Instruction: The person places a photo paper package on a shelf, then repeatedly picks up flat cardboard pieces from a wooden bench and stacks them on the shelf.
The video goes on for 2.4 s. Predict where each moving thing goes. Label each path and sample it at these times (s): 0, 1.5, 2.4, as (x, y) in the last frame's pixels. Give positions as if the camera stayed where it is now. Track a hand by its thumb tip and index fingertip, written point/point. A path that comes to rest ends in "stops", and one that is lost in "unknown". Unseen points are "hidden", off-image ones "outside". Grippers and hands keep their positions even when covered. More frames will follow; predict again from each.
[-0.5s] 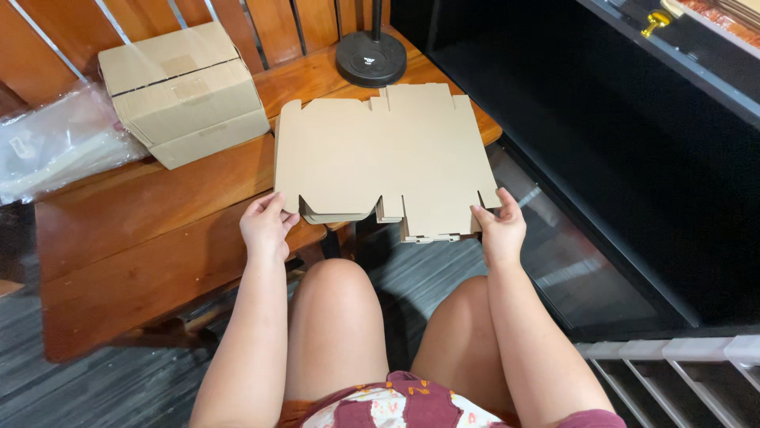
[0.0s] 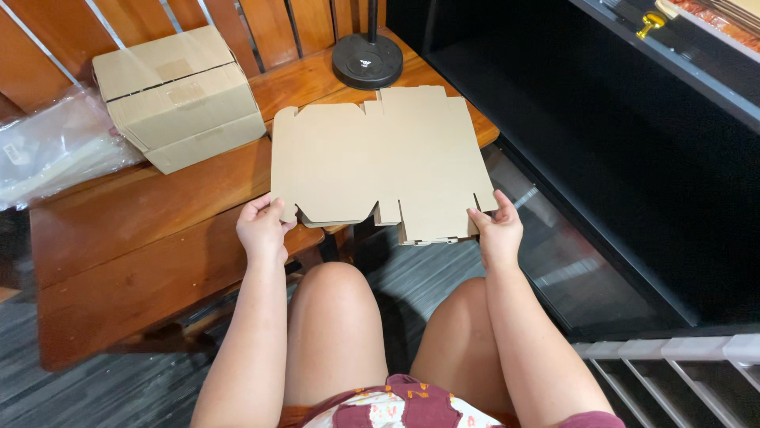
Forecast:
flat die-cut cardboard sheet: (382, 160) (446, 156) (435, 164)
left hand: (280, 199)/(272, 197) (417, 187)/(393, 184) (373, 187)/(375, 163)
right hand: (471, 210)/(500, 193) (480, 210)/(490, 194) (496, 169)/(480, 170)

